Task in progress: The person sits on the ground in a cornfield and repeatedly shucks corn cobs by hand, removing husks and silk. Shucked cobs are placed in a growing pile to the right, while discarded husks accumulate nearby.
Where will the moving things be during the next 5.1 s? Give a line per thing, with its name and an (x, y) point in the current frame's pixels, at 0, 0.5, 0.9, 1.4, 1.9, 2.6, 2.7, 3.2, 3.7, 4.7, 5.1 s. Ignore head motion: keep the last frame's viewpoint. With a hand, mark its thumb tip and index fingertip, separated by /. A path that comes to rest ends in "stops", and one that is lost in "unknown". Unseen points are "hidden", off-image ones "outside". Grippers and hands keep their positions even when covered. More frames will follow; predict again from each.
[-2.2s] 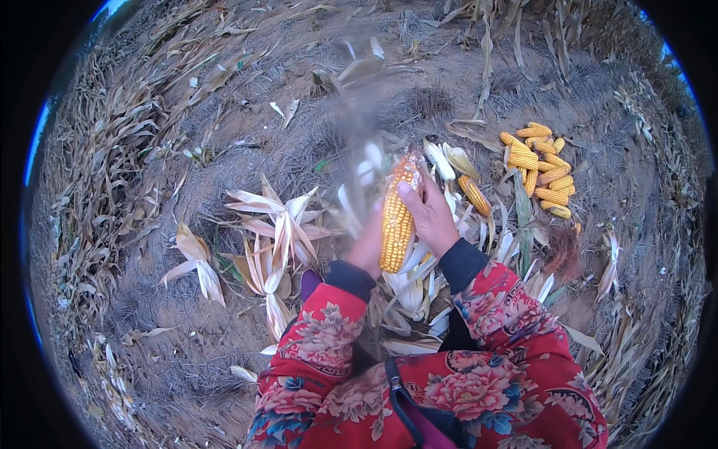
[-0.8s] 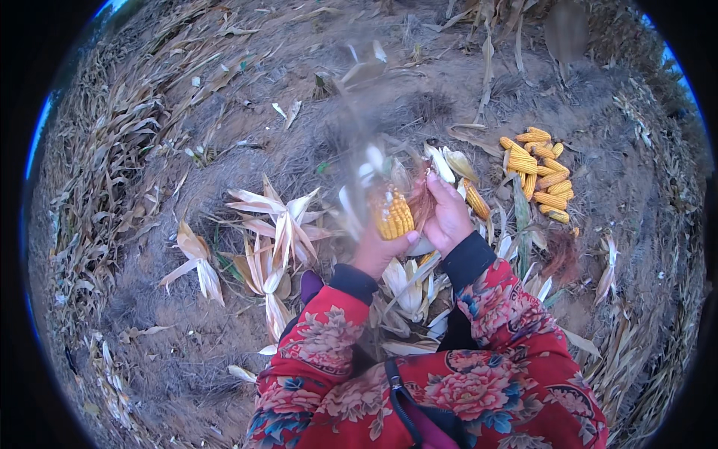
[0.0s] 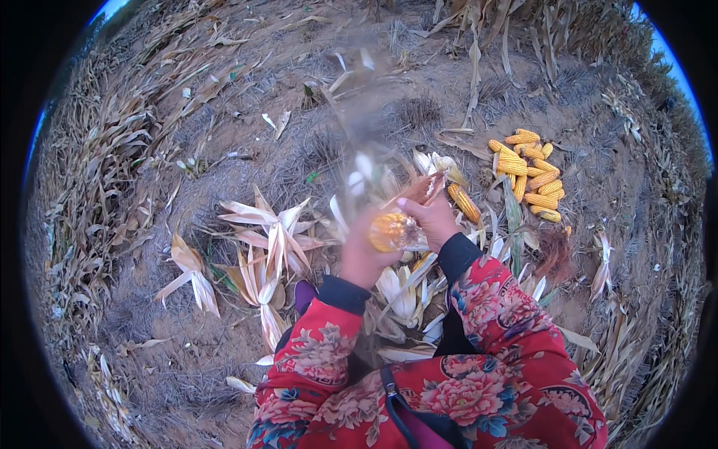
yellow corn cob with pale patchy tip: (390, 231) (398, 241) (399, 241) (358, 231) (347, 226) (346, 206) (336, 209) (415, 236) (385, 245) (358, 255) (392, 273)
small bunch of white husk leaves: hidden hidden hidden hidden hidden hidden hidden (365, 179) (349, 176) (267, 220) (225, 223)
left hand: (402, 248)/(385, 214) (399, 255)/(390, 221) (399, 254)/(388, 219) (385, 244)/(369, 216) (383, 236)/(367, 214) (358, 208)/(352, 202) (339, 203)/(341, 202) (387, 233)/(392, 212) (356, 211)/(354, 201) (282, 210)/(289, 216) (222, 219)/(247, 200)
right hand: (402, 199)/(411, 179) (436, 176)/(441, 169) (473, 160)/(470, 159) (431, 196)/(431, 190) (593, 220)/(602, 219) (385, 251)/(395, 244) (382, 253)/(392, 256) (412, 211)/(394, 224) (386, 269)/(381, 227) (369, 282)/(373, 253) (393, 278)/(396, 275)

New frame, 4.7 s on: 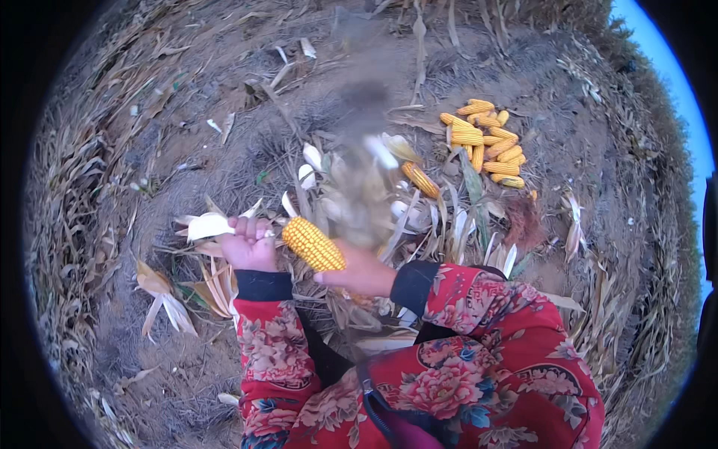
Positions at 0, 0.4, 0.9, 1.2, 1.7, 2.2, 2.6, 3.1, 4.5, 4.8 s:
yellow corn cob with pale patchy tip: (317, 249) (356, 262) (494, 146) stops
large plump ear of corn: (362, 280) (362, 280) (362, 280) (362, 280) (362, 280) (359, 279) (331, 227) (311, 204) (317, 203) (300, 214)
small bunch of white husk leaves: (221, 227) (181, 237) hidden hidden hidden hidden (218, 252) stops
left hand: (233, 214)/(241, 220) (177, 232)/(200, 209) (190, 227)/(201, 221) (189, 232)/(198, 225) (193, 238)/(200, 234) (192, 244)/(198, 241) (240, 219)/(247, 213) (333, 216)/(317, 197) (342, 219)/(319, 198) (294, 207)/(322, 199)
right hand: (330, 276)/(330, 246) (356, 268)/(359, 264) (466, 167)/(462, 169) (368, 255)/(364, 248) (373, 300)/(383, 284) (368, 292)/(380, 276) (351, 240)/(353, 231) (346, 201)/(342, 189) (353, 172)/(344, 173) (346, 184)/(336, 187)

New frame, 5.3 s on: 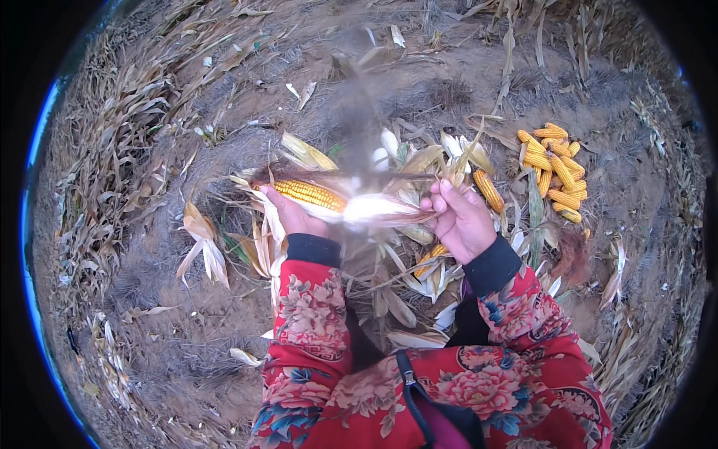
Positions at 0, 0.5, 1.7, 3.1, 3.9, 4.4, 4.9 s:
large plump ear of corn: (305, 196) (332, 185) (414, 237) (356, 182) (394, 203) (360, 187) (386, 198)
tuft of reddish-brown corn silk: hidden hidden hidden (485, 169) (424, 197) (443, 186) (415, 199)
left hand: (264, 185)/(291, 169) (306, 167)/(322, 164) (408, 200)/(408, 204) (360, 180)/(347, 167) (401, 208)/(399, 175) (376, 190)/(355, 165) (395, 204)/(387, 172)
right hand: (448, 182)/(437, 190) (539, 141)/(528, 138) (437, 174)/(425, 172) (509, 156)/(505, 150) (421, 211)/(406, 183) (461, 184)/(456, 168) (424, 203)/(419, 179)

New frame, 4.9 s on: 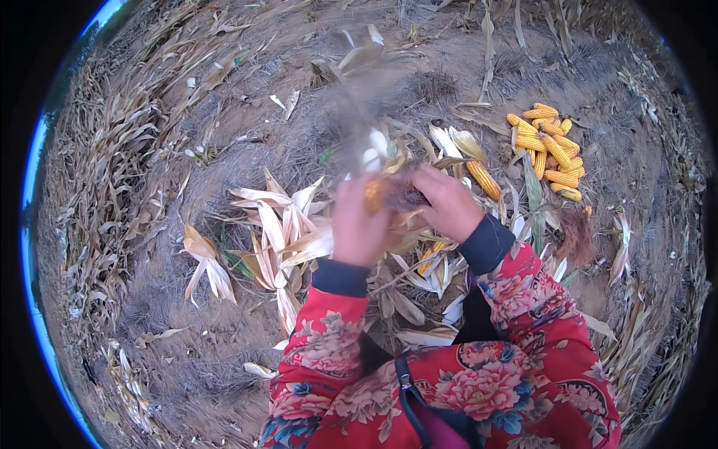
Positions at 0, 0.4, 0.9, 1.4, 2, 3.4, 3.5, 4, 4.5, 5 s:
large plump ear of corn: (376, 200) (369, 190) (331, 187) (342, 187) (397, 195) (394, 218) (395, 219) (397, 228) (405, 223) (397, 219)
large bunch of pale husks: hidden hidden hidden hidden hidden (331, 197) (328, 199) (331, 204) (328, 215) (287, 213)
tuft of reddish-brown corn silk: (406, 198) (435, 209) (607, 186) (575, 233) stops
left hand: (385, 205)/(373, 174) (383, 196)/(362, 170) (347, 187)/(323, 171) (353, 188)/(332, 170) (405, 208)/(414, 184) (336, 168)/(327, 160) (340, 168)/(329, 157) (321, 172)/(340, 168) (333, 173)/(337, 168) (257, 188)/(261, 186)
right hand: (414, 201)/(405, 177) (423, 191)/(418, 173) (612, 186)/(612, 184) (622, 228)/(628, 229) (419, 192)/(403, 188) (403, 238)/(407, 198) (402, 241)/(407, 202) (401, 246)/(396, 222) (405, 248)/(396, 220) (416, 246)/(406, 210)

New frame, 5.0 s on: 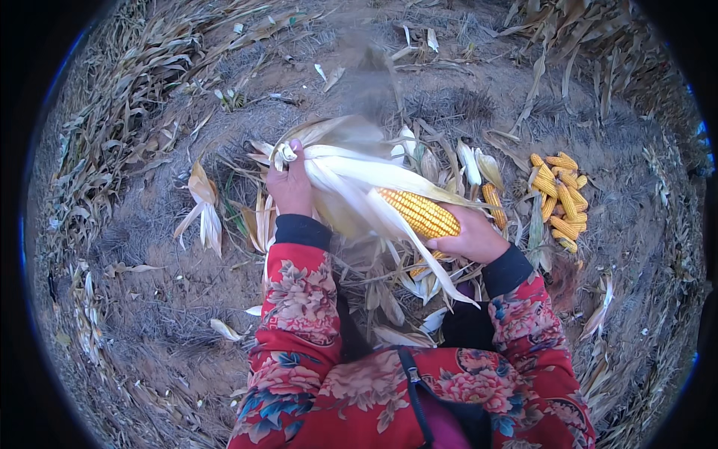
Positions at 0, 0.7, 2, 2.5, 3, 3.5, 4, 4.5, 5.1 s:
large plump ear of corn: (421, 214) (469, 192) (417, 217) (398, 221) (401, 212) (419, 177) (393, 214) (419, 235) hidden
large bunch of pale husks: (331, 174) (215, 277) (239, 297) stops
pinkish inner husk leaves: hidden (409, 145) (412, 156) (317, 140) (246, 175) (261, 245) stops
left hand: (294, 143)/(297, 143) (178, 263)/(169, 265) (397, 189)/(390, 187) (335, 155)/(341, 163) (249, 162)/(265, 159) (407, 171)/(423, 196) (309, 154)/(319, 163) (228, 163)/(253, 147) (268, 153)/(280, 148)
right hand: (433, 245)/(430, 209) (477, 217)/(489, 188) (443, 232)/(434, 198) (418, 245)/(424, 214) (397, 243)/(404, 234) (424, 211)/(443, 184) (406, 246)/(417, 209) (412, 243)/(413, 246) (464, 228)/(463, 224)

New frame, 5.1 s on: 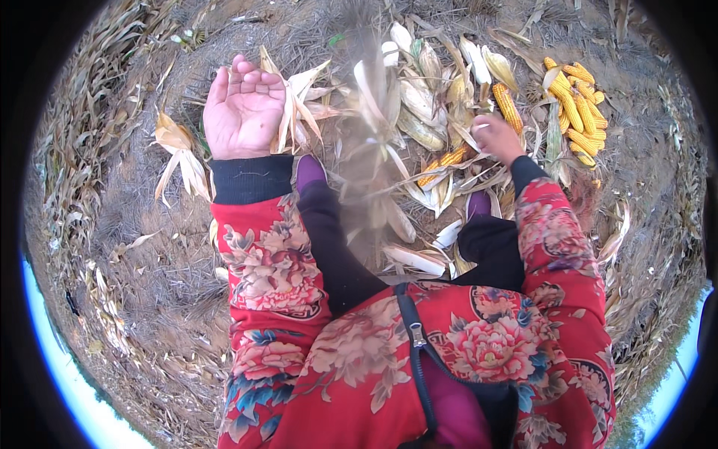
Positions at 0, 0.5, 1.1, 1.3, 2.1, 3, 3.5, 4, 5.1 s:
thin ear of corn in weathered husk: (398, 221) (398, 221) (385, 193) (408, 126) (488, 75) (483, 88) (420, 81) (272, 84) (443, 109)
left hand: (223, 71)/(237, 61) (193, 114)/(200, 106) (236, 84)/(248, 81) (374, 115)/(362, 83) (465, 129)/(442, 86) (447, 114)/(430, 67) (389, 65)/(425, 64) (240, 83)/(275, 66) (407, 74)/(429, 92)
right hand: (479, 133)/(477, 128) (394, 220)/(401, 214) (398, 184)/(404, 178) (423, 127)/(432, 126) (482, 80)/(472, 65) (472, 68)/(463, 61) (448, 63)/(436, 57) (393, 233)/(384, 225) (470, 76)/(456, 80)

